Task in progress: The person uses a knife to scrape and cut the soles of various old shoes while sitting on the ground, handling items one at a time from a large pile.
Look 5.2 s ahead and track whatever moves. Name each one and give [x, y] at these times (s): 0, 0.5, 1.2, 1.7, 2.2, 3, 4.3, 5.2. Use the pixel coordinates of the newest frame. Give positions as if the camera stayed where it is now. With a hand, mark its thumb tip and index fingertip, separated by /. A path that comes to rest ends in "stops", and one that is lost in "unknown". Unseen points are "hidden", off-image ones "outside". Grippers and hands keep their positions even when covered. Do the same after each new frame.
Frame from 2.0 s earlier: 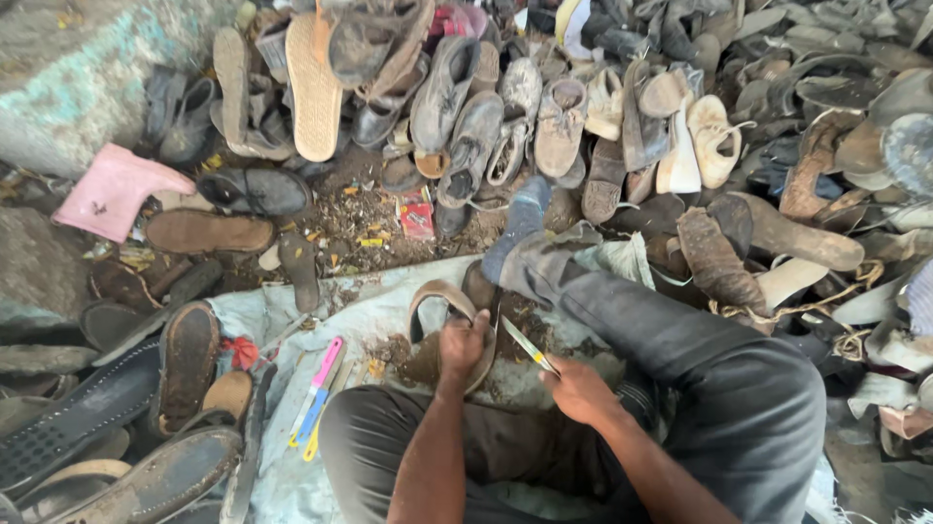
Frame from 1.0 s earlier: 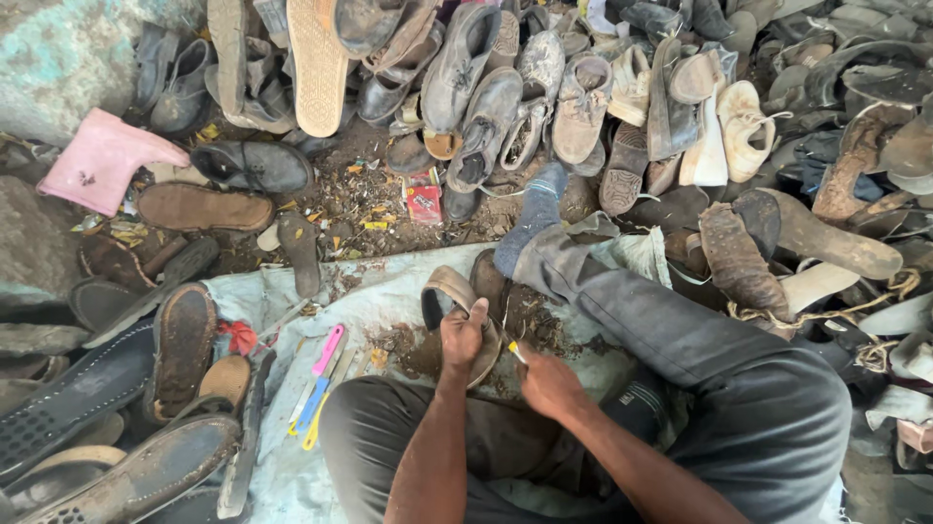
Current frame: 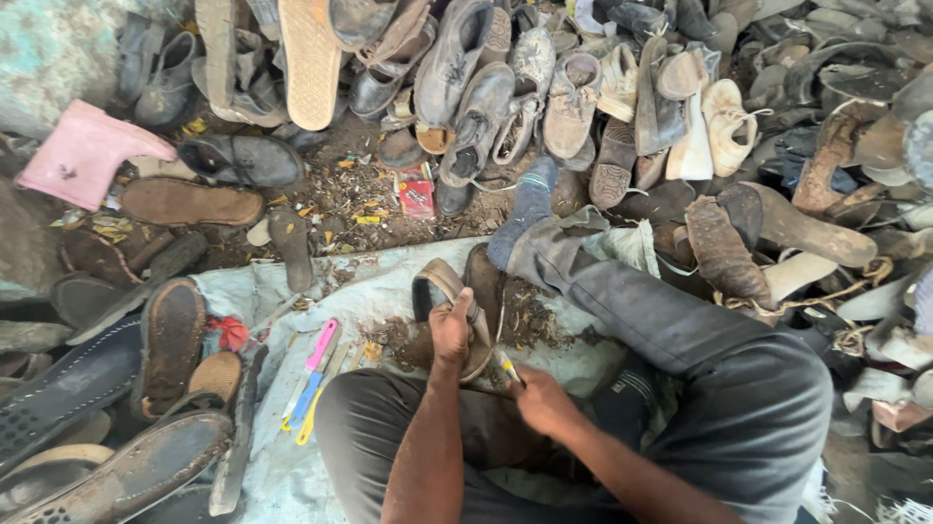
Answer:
knife with yellow-banded handle: [506, 364] [500, 407] [537, 413] [561, 376] [555, 368] [524, 351] [468, 321] [529, 367]
brown shoe upper strip: [445, 284] [440, 287] [412, 330] [430, 315] [425, 321] [420, 325] [443, 286] [401, 323]
dark brown shoe sole: [485, 288] [484, 297] [484, 292] [474, 261] [465, 264] [465, 264] [473, 270] [494, 285]
left hand: [467, 289]/[465, 314] [455, 287]/[461, 307] [488, 378]/[493, 360] [524, 316]/[519, 312] [518, 317]/[508, 311] [496, 317]/[492, 312] [442, 279]/[449, 276] [475, 297]/[462, 272]
right hand: [511, 384]/[508, 374] [500, 425]/[501, 418] [545, 438]/[543, 428] [565, 404]/[564, 406] [558, 393]/[559, 371] [523, 364]/[522, 354] [456, 342]/[465, 332] [530, 401]/[528, 378]

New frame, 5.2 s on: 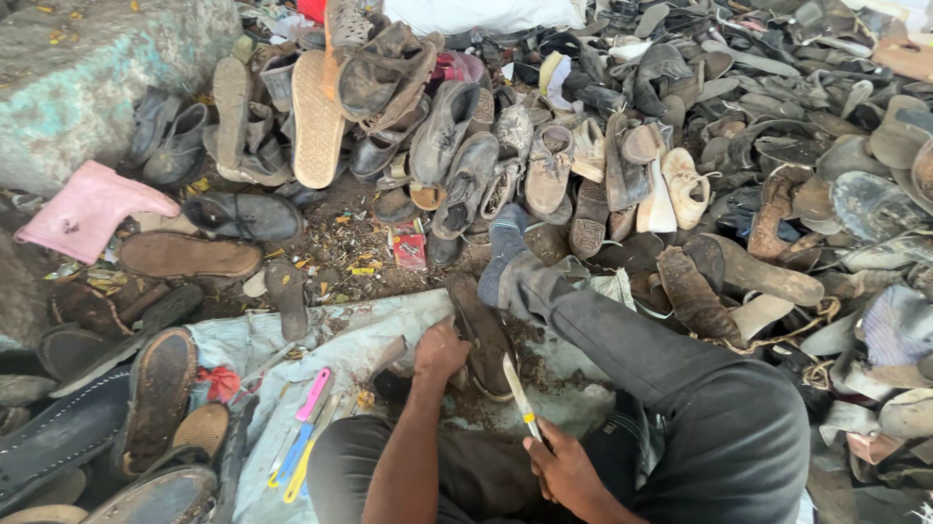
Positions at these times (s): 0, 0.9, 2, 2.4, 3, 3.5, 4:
knife with yellow-banded handle: [525, 410] [481, 324] [504, 370] [496, 369] [523, 362] [507, 386] [544, 416]
brown shoe upper strip: [397, 371] [399, 370] [401, 357] [406, 368] [406, 386] [409, 386] [429, 391]
left hand: [469, 343]/[455, 319] [463, 322]/[455, 321] [452, 333]/[441, 334] [449, 346]/[441, 346] [447, 349]/[438, 358] [455, 356]/[445, 361] [446, 373]/[437, 375]
right hand: [527, 444]/[524, 422] [493, 343]/[486, 320] [520, 390]/[508, 364] [507, 384]/[501, 373] [540, 392]/[537, 379] [533, 408]/[512, 373] [572, 438]/[559, 415]

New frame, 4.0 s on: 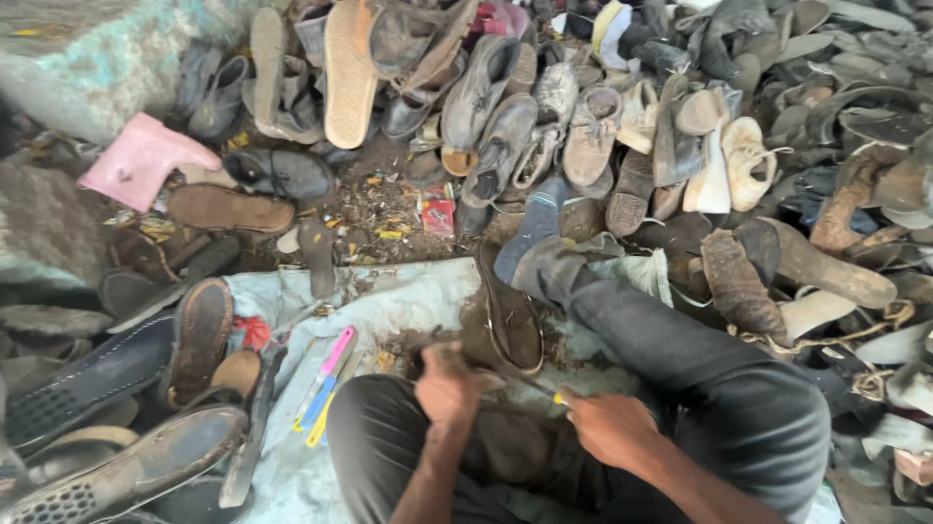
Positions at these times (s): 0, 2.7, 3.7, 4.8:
knife with yellow-banded handle: [554, 396] [579, 354] [550, 360] [599, 168]
dark brown shoe sole: [510, 309] [544, 331] hidden hidden
small cream shoe: [639, 116] [639, 116] [639, 116] [625, 157]
left hand: [459, 344]/[451, 345] [591, 270]/[580, 255] [181, 360]/[131, 343] [476, 297]/[471, 299]
right hand: [579, 421]/[570, 396] [579, 368]/[582, 354] [555, 378]/[561, 367] [595, 186]/[613, 186]

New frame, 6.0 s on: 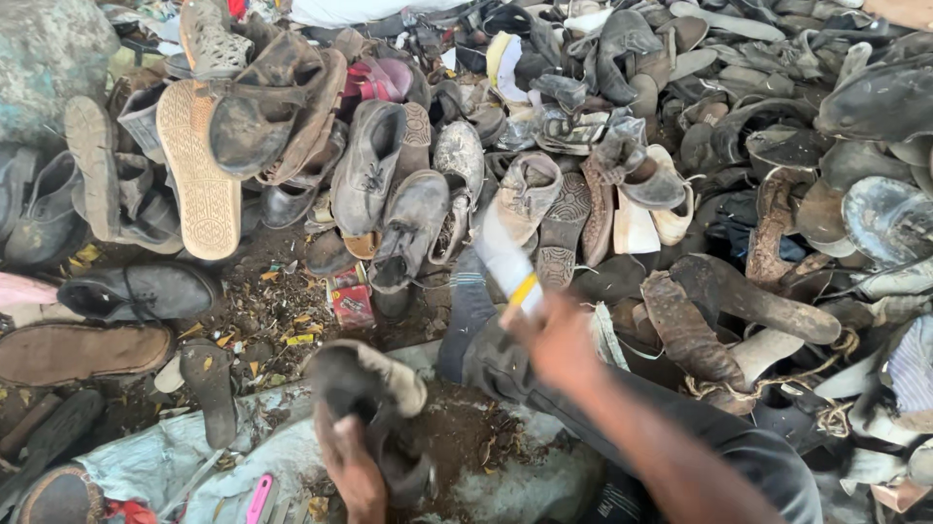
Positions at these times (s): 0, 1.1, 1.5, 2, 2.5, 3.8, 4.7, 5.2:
knife with yellow-banded handle: [520, 285] [627, 186] [633, 175] [558, 270] [606, 201] [497, 230] [522, 496] [555, 471]
dark buckle-strap shoe: [637, 167] [386, 397] [387, 394] [387, 396] [406, 400] [406, 400] [376, 439] [382, 448]
small brown child's shoe: [347, 381] hidden hidden hidden hidden hidden [314, 299] [314, 299]
white slip-on flat shoe: [634, 226] [634, 226] [627, 190] [483, 297] [302, 402] stops
cream lace-up sneaker: [672, 204] [672, 204] [662, 181] [503, 283] [434, 342] stops
reddish-brown soled shoe: [596, 208] [596, 208] [596, 208] [596, 208] [604, 193] [378, 325] stops
dark brown shoe with treaded sole: [561, 230] [561, 230] [561, 230] [561, 230] [561, 230] [446, 211] [439, 437] [449, 435]
left hand: [352, 416]/[321, 404] [337, 409]/[329, 395] [346, 409]/[333, 397] [323, 422]/[320, 393] [349, 412]/[339, 393] [349, 409]/[334, 402] [439, 486]/[369, 454] [488, 458]/[475, 438]
right hand: [518, 309]/[542, 282] [597, 226]/[632, 220] [623, 200]/[651, 187] [542, 307]/[551, 300] [586, 218]/[614, 213] [469, 264]/[479, 263] outside/[532, 514] [548, 506]/[551, 506]

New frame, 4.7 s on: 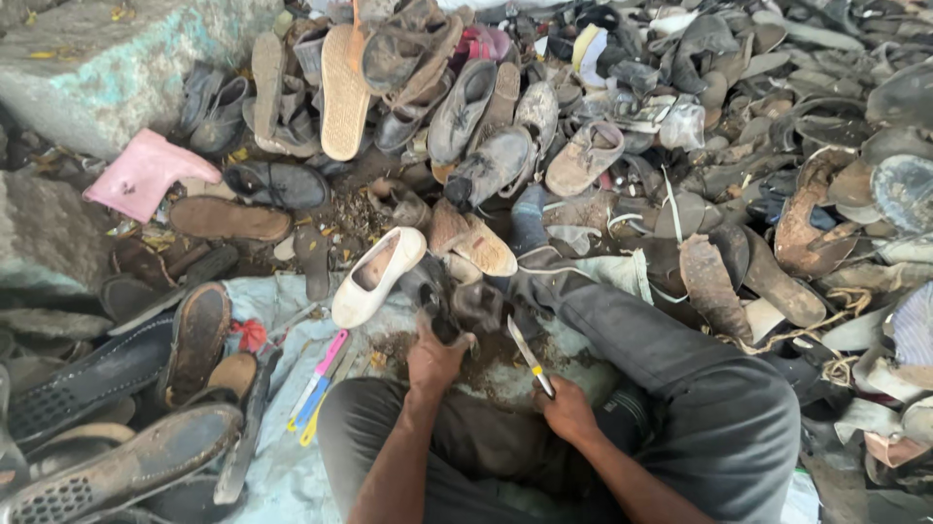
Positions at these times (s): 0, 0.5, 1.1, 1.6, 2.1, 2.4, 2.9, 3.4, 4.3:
knife with yellow-banded handle: [534, 365] [564, 349] [570, 350] [570, 356] [571, 361] [559, 330] [537, 317] [543, 327] [536, 332]
dark brown shoe with treaded sole: [478, 304] [486, 307] [510, 314] [508, 312] [500, 298] [498, 302] stops
left hand: [473, 335]/[424, 308] [513, 324]/[506, 310] [533, 340]/[525, 317] [519, 336]/[515, 324] [530, 305]/[514, 293] [523, 325]/[511, 309] [517, 323]/[509, 309] [516, 320]/[508, 308] [508, 313]/[504, 307]
right hand: [534, 388]/[539, 382] [553, 372]/[556, 376] [573, 370]/[568, 367] [573, 378]/[576, 377] [573, 375]/[580, 365] [570, 353]/[571, 338] [554, 338]/[550, 312] [559, 354]/[553, 323] [541, 338]/[535, 341]

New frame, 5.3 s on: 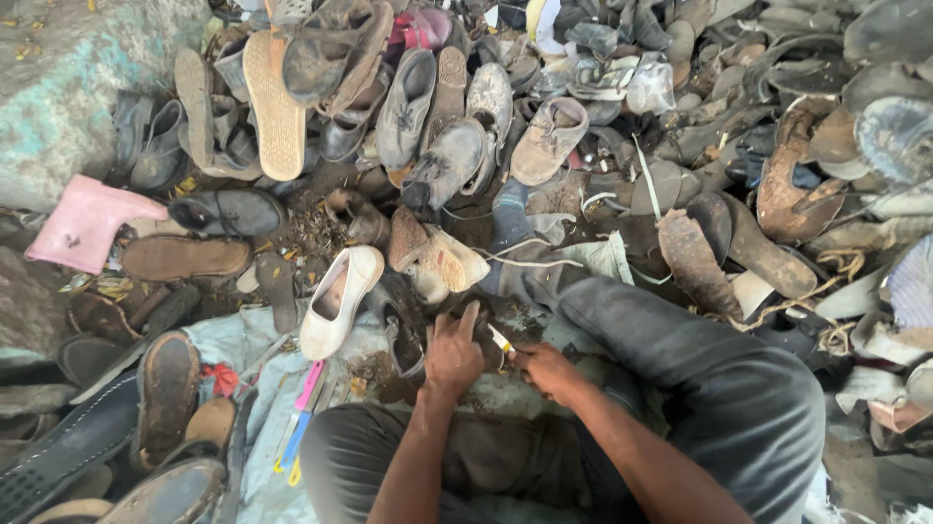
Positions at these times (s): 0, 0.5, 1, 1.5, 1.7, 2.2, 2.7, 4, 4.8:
knife with yellow-banded handle: [504, 345] [501, 344] [494, 341] [491, 362] [513, 382] [507, 378] [496, 373] [541, 366] [514, 364]
dark brown shoe with treaded sole: [466, 317] [473, 324] [472, 324] [468, 328] [475, 327] [492, 334] [493, 327] [496, 325] [467, 332]
left hand: [474, 343]/[474, 308] [481, 341]/[478, 314] [476, 338]/[463, 315] [481, 337]/[463, 318] [492, 336]/[472, 320] [496, 328]/[471, 316] [486, 316]/[471, 310] [517, 334]/[508, 340] [491, 324]/[485, 332]
right hand: [511, 356]/[505, 361] [506, 352]/[496, 356] [503, 359]/[499, 367] [497, 377]/[497, 378] [508, 387]/[509, 388] [510, 406]/[511, 398] [487, 390]/[491, 387] [541, 375]/[543, 374] [519, 385]/[522, 383]

